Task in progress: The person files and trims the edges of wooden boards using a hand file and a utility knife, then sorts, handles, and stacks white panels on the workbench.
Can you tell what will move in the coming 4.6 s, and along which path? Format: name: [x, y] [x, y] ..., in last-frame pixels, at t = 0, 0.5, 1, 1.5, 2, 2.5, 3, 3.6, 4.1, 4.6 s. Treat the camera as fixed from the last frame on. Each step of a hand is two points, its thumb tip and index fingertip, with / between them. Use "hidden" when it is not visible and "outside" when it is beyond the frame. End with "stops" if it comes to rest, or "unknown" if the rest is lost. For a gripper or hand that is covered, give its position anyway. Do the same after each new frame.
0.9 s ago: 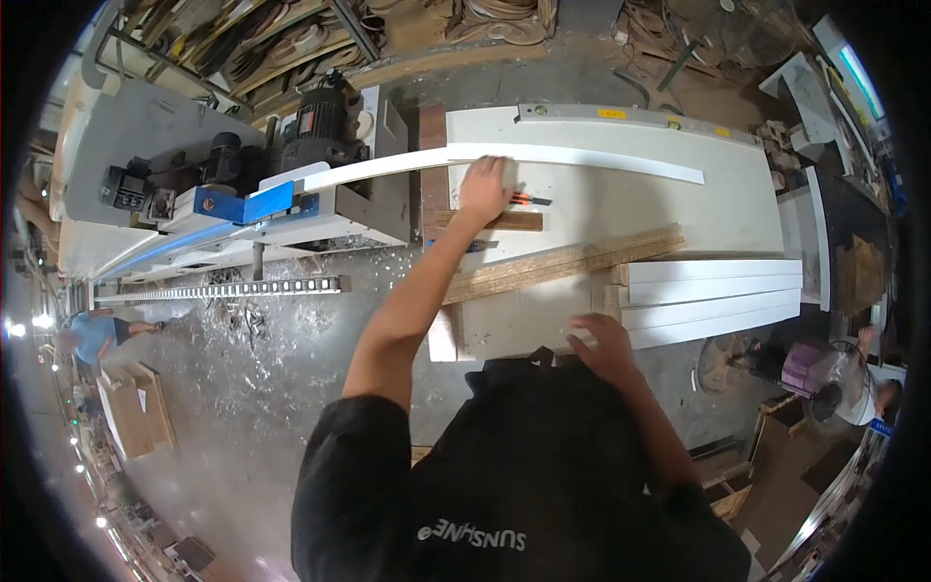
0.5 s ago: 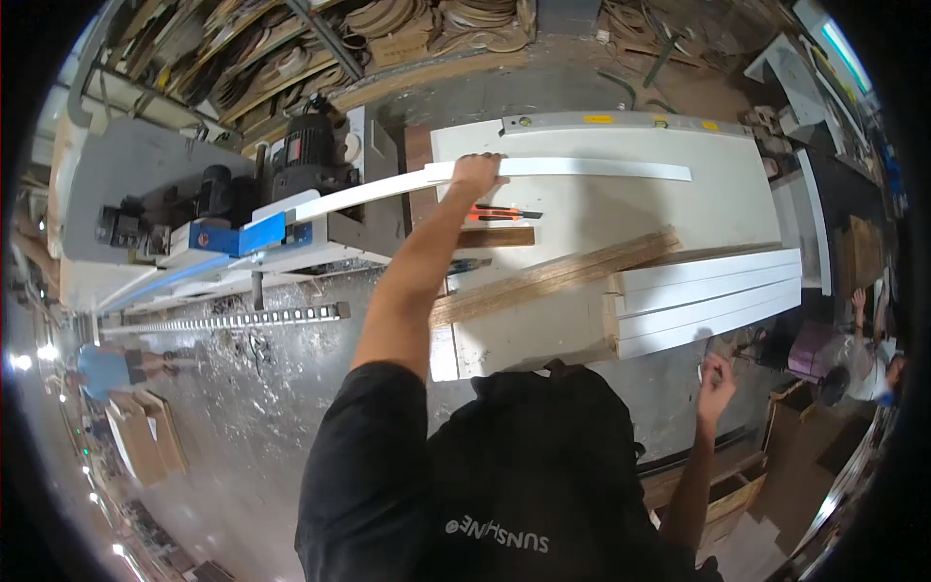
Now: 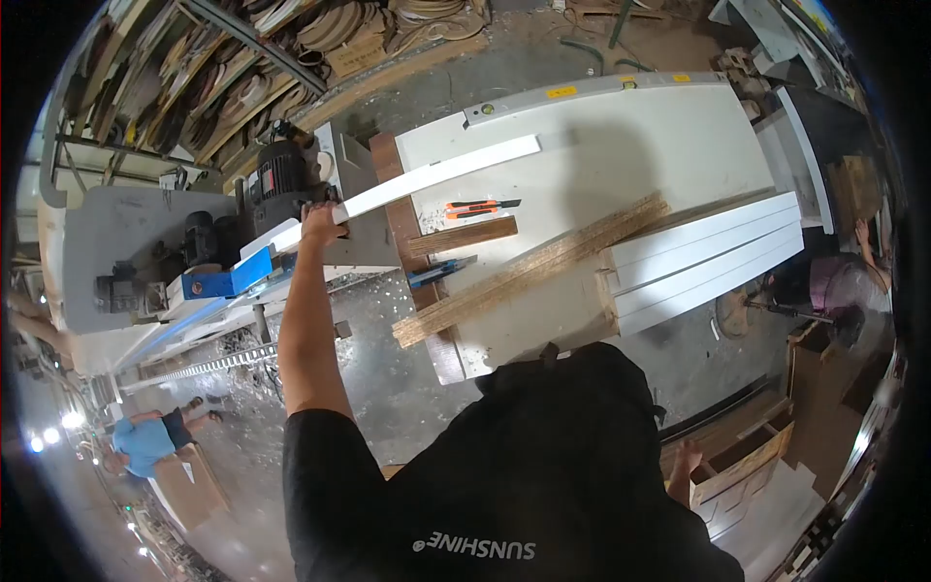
long white-faced particleboard strip: [407, 183] [419, 147] [332, 234] [428, 304] [459, 280] [507, 231] [539, 239] [526, 231] [522, 233] [510, 246]
left hand: [345, 228]/[335, 201] [409, 172]/[395, 152] [169, 184]/[155, 152] [240, 401]/[265, 374] [441, 321]/[414, 297] [498, 259]/[479, 249] [530, 263]/[507, 263] [514, 260]/[506, 258] [515, 257]/[511, 257] [502, 260]/[491, 263]
right hand: [688, 436]/[686, 438] [731, 359]/[734, 354] [458, 315]/[492, 208] [463, 300]/[461, 268] [517, 273]/[508, 247] [730, 276]/[742, 266] [733, 327]/[736, 326] [745, 312]/[739, 315] [729, 308]/[728, 309] [698, 327]/[700, 318]

